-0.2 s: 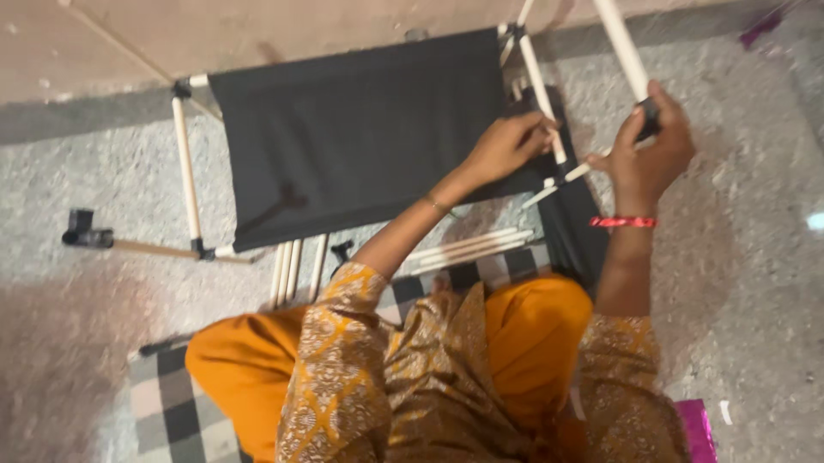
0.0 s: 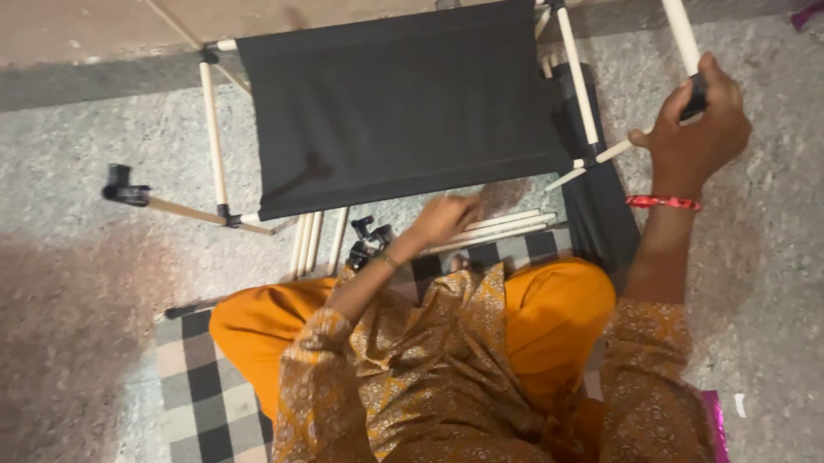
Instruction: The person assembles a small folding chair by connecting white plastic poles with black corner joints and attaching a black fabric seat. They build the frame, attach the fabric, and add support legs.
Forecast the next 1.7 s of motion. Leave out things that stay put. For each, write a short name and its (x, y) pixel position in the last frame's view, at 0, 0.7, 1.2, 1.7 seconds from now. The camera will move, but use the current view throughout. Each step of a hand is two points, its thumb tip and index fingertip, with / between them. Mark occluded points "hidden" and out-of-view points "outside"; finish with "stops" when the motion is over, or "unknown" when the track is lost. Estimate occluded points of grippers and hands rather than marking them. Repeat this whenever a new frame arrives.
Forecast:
white plastic pole with black corner joint: (685, 49) (674, 52) (668, 47) (669, 34)
left hand: (482, 208)/(479, 212) (403, 209)/(386, 188) (404, 207)/(387, 186) (585, 83)/(594, 82)
right hand: (692, 91)/(706, 62) (684, 80)/(696, 88) (674, 83)/(691, 83) (673, 92)/(720, 56)

